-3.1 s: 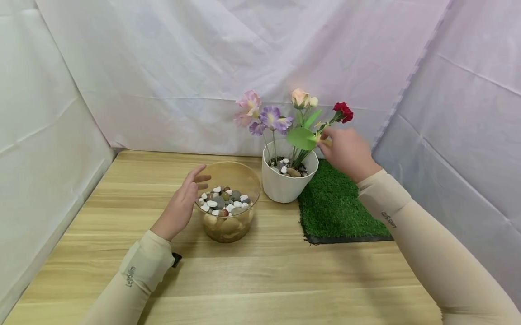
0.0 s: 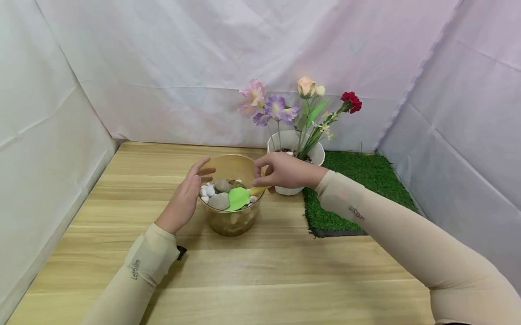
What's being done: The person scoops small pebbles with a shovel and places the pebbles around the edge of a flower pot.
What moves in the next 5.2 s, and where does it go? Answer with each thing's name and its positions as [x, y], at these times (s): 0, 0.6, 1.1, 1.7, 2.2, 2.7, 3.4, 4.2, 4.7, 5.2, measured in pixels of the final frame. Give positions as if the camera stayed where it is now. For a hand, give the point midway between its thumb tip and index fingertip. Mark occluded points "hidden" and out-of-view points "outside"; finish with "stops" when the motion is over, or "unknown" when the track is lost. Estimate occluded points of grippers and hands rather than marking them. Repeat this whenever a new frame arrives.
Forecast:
green shovel with yellow handle: [248, 193] [250, 186] [297, 155] [318, 150] [298, 138] [236, 163] [218, 173] [218, 174] [215, 171] [213, 175]
large light gray pebble: [219, 200] [221, 188] [269, 148] [286, 159] stops
right hand: [256, 185] [265, 180] [313, 151] [327, 151] [314, 144] [244, 162] [213, 168] [232, 165] stops

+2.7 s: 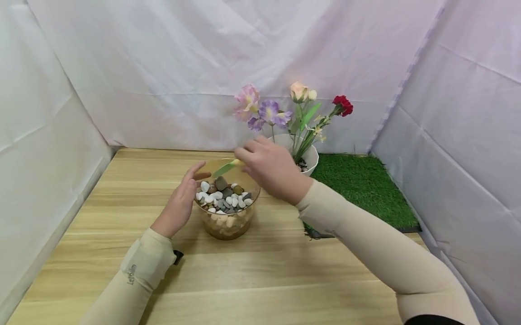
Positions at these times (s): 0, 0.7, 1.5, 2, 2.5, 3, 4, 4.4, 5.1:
green shovel with yellow handle: [230, 166] [214, 176] [213, 177] [210, 174] [209, 178] [207, 182] [203, 182] [200, 175] [231, 136]
scoop of white and brown pebbles: hidden hidden hidden hidden hidden hidden [236, 195] [232, 188] [259, 141]
left hand: [199, 168] [206, 164] [205, 167] [201, 156] unknown
right hand: [238, 164] [209, 171] [228, 169] [226, 164] stops

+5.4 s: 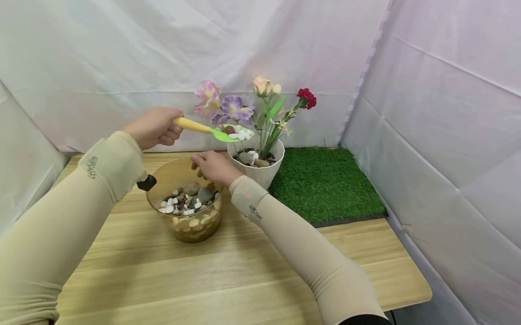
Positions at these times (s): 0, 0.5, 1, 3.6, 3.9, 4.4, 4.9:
green shovel with yellow handle: [209, 131] [223, 129] [215, 125] [163, 189] stops
scoop of white and brown pebbles: [239, 133] [247, 150] [249, 155] hidden hidden hidden hidden
left hand: [183, 117] [203, 114] [193, 115] [158, 164] [159, 161] [159, 163] [154, 158]

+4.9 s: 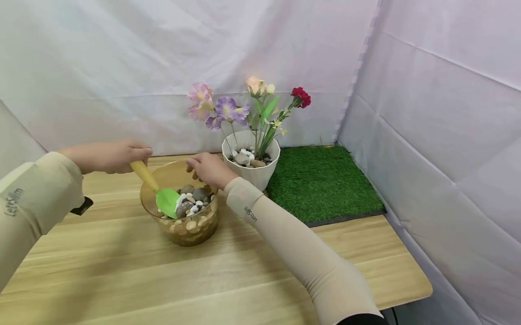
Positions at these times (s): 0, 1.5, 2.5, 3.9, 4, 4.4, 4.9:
green shovel with yellow handle: [157, 189] [158, 187] [153, 151] [208, 133] [187, 136] [134, 167] [159, 181]
scoop of mauve and white pebbles: [183, 207] [199, 191] [195, 153] hidden hidden hidden hidden
left hand: [147, 161] [125, 171] [113, 132] [183, 108] [157, 109] [103, 147] [154, 170]

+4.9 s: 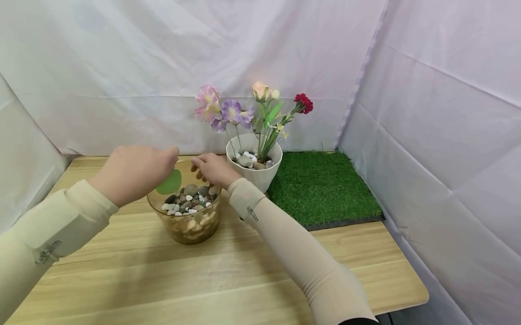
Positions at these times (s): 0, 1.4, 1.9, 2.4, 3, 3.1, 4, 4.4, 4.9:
green shovel with yellow handle: [167, 178] [165, 179] [161, 187] [154, 181] [151, 176] [153, 177] [165, 186] [171, 187] [171, 188]
left hand: [162, 167] [166, 170] [152, 166] [126, 163] [123, 158] unknown

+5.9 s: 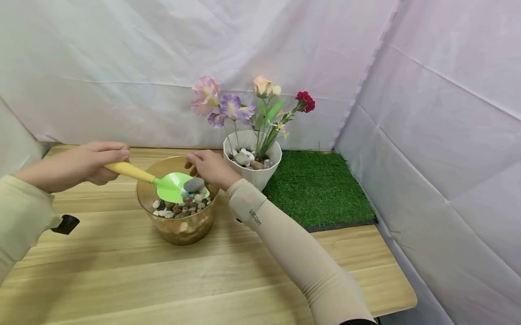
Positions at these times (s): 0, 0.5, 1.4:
green shovel with yellow handle: [155, 181] [167, 150] [224, 125]
scoop of dark gray and small mixed pebbles: [194, 187] [207, 155] hidden
left hand: [120, 161] [131, 131] [208, 111]

